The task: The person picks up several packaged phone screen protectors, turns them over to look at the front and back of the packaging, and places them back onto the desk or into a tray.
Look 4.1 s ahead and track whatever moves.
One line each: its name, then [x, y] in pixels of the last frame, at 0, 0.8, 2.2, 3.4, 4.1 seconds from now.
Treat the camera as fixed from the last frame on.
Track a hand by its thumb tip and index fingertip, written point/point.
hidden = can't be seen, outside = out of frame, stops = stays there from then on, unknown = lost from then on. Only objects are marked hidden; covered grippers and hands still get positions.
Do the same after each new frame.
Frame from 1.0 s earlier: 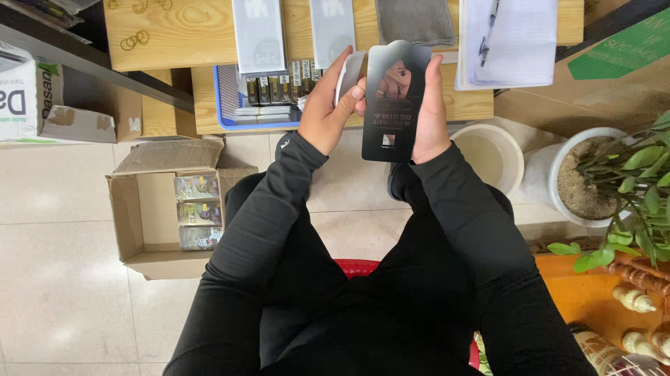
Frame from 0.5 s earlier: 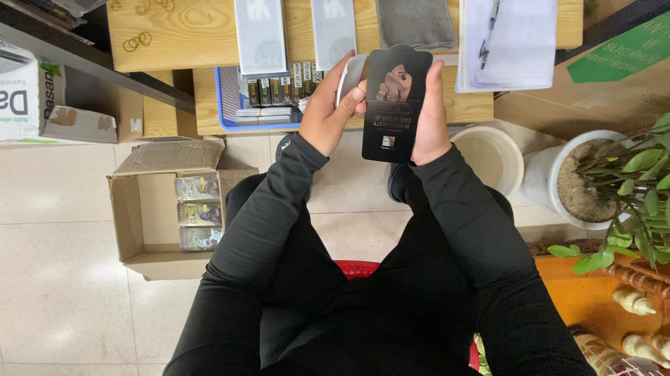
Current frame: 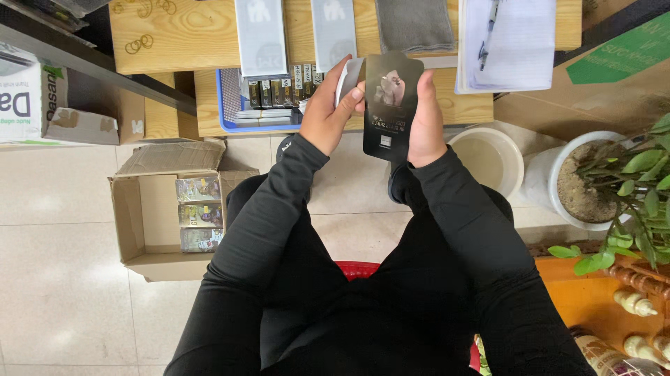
black printed glass screen protector: [392, 107] [392, 106] [387, 116] [385, 95] [367, 90]
white translucent protector sleeve: [349, 79] [348, 80] [341, 100] [369, 95] [353, 125]
left hand: [357, 93]/[348, 63] [357, 92]/[354, 67] [343, 86]/[354, 68] [396, 120]/[385, 71] [337, 91]/[380, 88]
right hand: [431, 76]/[365, 79] [438, 69]/[372, 73] [428, 78]/[373, 67] [402, 78]/[402, 49] [401, 89]/[395, 65]

